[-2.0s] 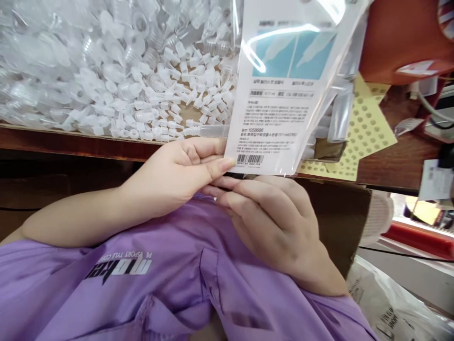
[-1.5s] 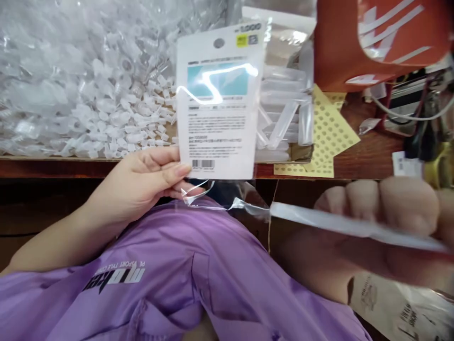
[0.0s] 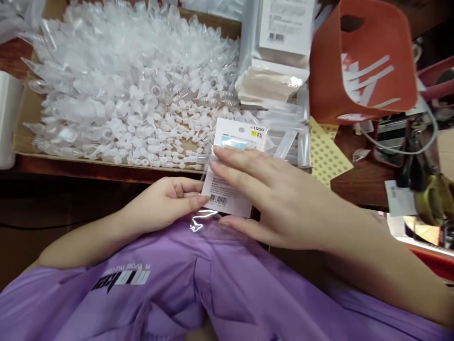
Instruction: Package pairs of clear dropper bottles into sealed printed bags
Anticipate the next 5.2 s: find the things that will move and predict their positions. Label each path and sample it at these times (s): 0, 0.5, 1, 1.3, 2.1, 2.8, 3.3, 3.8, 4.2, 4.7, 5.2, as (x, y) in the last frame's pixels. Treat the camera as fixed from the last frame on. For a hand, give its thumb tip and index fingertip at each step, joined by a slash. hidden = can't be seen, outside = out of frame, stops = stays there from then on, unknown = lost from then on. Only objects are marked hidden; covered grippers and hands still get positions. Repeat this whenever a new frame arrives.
clear bag with printed card: (234, 166) (232, 170) (238, 163) (242, 163) (242, 160) (244, 160) (248, 162) (248, 166) (242, 166) (236, 165) (234, 165)
left hand: (219, 197)/(227, 192) (209, 199)/(215, 196) (218, 197)/(227, 194) (221, 198)/(231, 196) (215, 208)/(234, 206) (214, 210)/(228, 209) (216, 208)/(221, 213) (221, 204)/(220, 204) (233, 210)/(231, 202) (235, 205)/(231, 217) (234, 203)/(228, 215)
right hand: (227, 212)/(216, 162) (219, 208)/(208, 175) (212, 233)/(207, 230) (216, 229)/(215, 234) (216, 197)/(220, 203) (217, 196)/(220, 204) (221, 189)/(226, 195) (253, 239)/(270, 213) (250, 218)/(252, 216) (264, 211)/(263, 216) (261, 204)/(261, 214)

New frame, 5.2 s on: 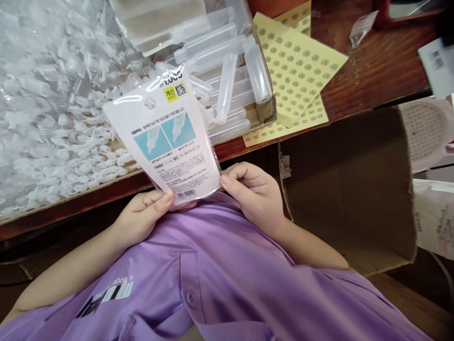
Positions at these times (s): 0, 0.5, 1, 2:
clear bag with printed card: (170, 150) (169, 155) (170, 166) (171, 184)
left hand: (182, 194)/(192, 204) (170, 196)/(180, 207) (172, 217)/(178, 191) (159, 228)/(183, 221)
right hand: (220, 177)/(228, 187) (214, 186)/(217, 189) (206, 194)/(213, 199) (205, 220)/(211, 221)

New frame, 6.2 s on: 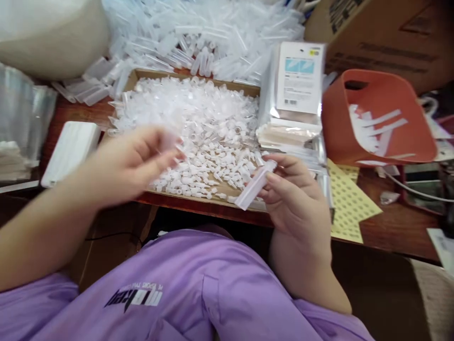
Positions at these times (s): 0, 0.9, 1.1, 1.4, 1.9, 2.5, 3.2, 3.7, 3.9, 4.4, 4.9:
clear dropper bottle: (255, 187) (220, 235) (219, 238) (219, 236) (228, 240) (232, 248) (231, 247) (224, 241) (228, 243) (239, 248) (241, 251)
clear dropper bottle: hidden (211, 228) (210, 231) (211, 229) (218, 233) (223, 241) (223, 235) (216, 230) (220, 232) (228, 241) (230, 244)
white dropper tip: hidden hidden hidden hidden (235, 214) (244, 232) (245, 223) (234, 215) (241, 219) (252, 235) (240, 216)
white dropper tip: hidden hidden hidden hidden hidden hidden hidden (215, 185) (225, 204) (240, 226) (240, 232)
right hand: (264, 174)/(267, 159) (246, 187)/(238, 183) (227, 180)/(221, 179) (220, 178)/(218, 178) (238, 215)/(235, 211) (247, 228)/(245, 230) (232, 192)/(226, 193) (223, 188)/(217, 189) (230, 206)/(231, 203) (244, 223)/(243, 228) (243, 229)/(240, 232)

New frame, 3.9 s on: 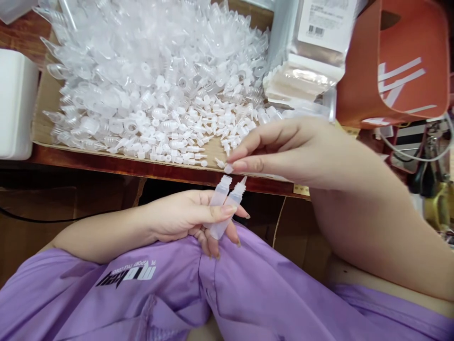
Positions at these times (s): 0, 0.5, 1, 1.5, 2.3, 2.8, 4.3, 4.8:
clear dropper bottle: (226, 212) (237, 216) (240, 218) (222, 194) (226, 198) (238, 208) (245, 212) (239, 212)
clear dropper bottle: (217, 201) (225, 210) (227, 213) (208, 189) (213, 190) (227, 197) (229, 204) (225, 207)
white dropper tip: (242, 185) (251, 201) (241, 181) (229, 157) (239, 165) hidden hidden hidden
white dropper tip: (225, 167) (241, 193) (241, 199) (211, 154) (220, 160) (237, 173) (243, 182) (240, 186)
clear pointed cap: hidden hidden hidden (232, 86) (263, 112) (265, 178) (267, 197) (253, 198)
left hand: (242, 205)/(244, 218) (252, 218)/(242, 227) (255, 220)/(240, 236) (230, 183)/(241, 193) (239, 192)/(246, 201) (258, 207)/(258, 214) (255, 217)/(257, 226) (252, 218)/(251, 226)
right hand: (233, 168)/(232, 166) (246, 189)/(243, 194) (245, 196)/(241, 200) (243, 87)/(227, 90) (258, 116)/(259, 106) (272, 182)/(264, 169) (264, 204)/(250, 199) (250, 195)/(249, 204)

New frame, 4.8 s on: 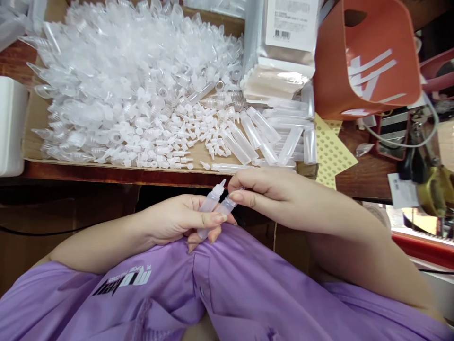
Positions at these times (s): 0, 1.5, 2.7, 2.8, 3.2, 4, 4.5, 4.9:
clear dropper bottle: (222, 211) (214, 207) (227, 211) (232, 213) (229, 211) (270, 168) (330, 165) (309, 173)
clear dropper bottle: (209, 207) (203, 199) (213, 205) (214, 213) (209, 210) (250, 163) (305, 164) (290, 175)
white dropper tip: (221, 186) (213, 176) hidden hidden hidden hidden hidden hidden
clear pointed cap: (235, 197) (229, 185) hidden hidden hidden (274, 128) (360, 135) (326, 142)
clear pointed cap: hidden (215, 161) (227, 183) (226, 192) (218, 188) (254, 122) (324, 125) (299, 143)
clear bag with printed card: (292, 15) (292, 15) (292, 15) (292, 15) (292, 15) (292, 15) outside outside
left hand: (232, 216)/(235, 224) (224, 204)/(231, 213) (240, 213)/(240, 225) (240, 214)/(232, 235) (236, 214)/(226, 234) (294, 172)/(285, 160) outside outside
right hand: (230, 194)/(234, 203) (215, 165)/(211, 155) (225, 193)/(220, 192) (225, 195)/(225, 197) (217, 189)/(221, 191) (259, 210)/(228, 197) (317, 187)/(273, 193) (301, 194)/(267, 198)

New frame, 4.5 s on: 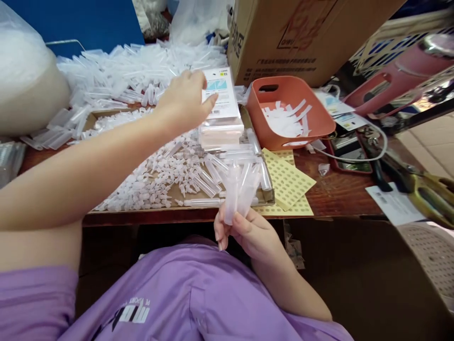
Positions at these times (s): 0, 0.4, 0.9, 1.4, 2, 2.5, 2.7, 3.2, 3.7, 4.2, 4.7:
clear dropper bottle: (245, 196) (245, 202) (241, 212) (215, 224) (207, 225) (206, 236) (210, 237) hidden hidden hidden hidden
clear dropper bottle: (231, 197) (231, 205) (226, 217) (205, 232) (199, 232) (194, 237) (201, 241) hidden hidden hidden hidden
clear pointed cap: (255, 174) (249, 178) (244, 187) (214, 203) hidden hidden hidden hidden hidden hidden hidden
clear pointed cap: (233, 170) (232, 181) (222, 190) (198, 209) hidden hidden hidden hidden hidden hidden hidden
clear bag with printed card: (219, 93) (210, 87) (203, 88) (182, 154) (185, 167) (189, 176) (192, 181) (206, 183) (206, 186) (207, 184) (206, 181)
left hand: (222, 105)/(210, 99) (216, 95)/(202, 99) (195, 111)/(207, 99) (159, 167)/(181, 156) (186, 204)/(192, 189) (188, 203)/(196, 188) (194, 207)/(202, 195) (208, 219)/(217, 205) (206, 218)/(216, 204) (206, 220)/(214, 206) (202, 218)/(210, 203)
right hand: (231, 214)/(220, 222) (233, 220)/(223, 227) (230, 234)/(219, 242) (208, 246)/(206, 256) (196, 232)/(197, 246) (212, 269)/(225, 192) (207, 258)/(207, 194) (212, 226)/(220, 190) (215, 236)/(219, 191) (214, 229)/(221, 193) (216, 228)/(219, 193)

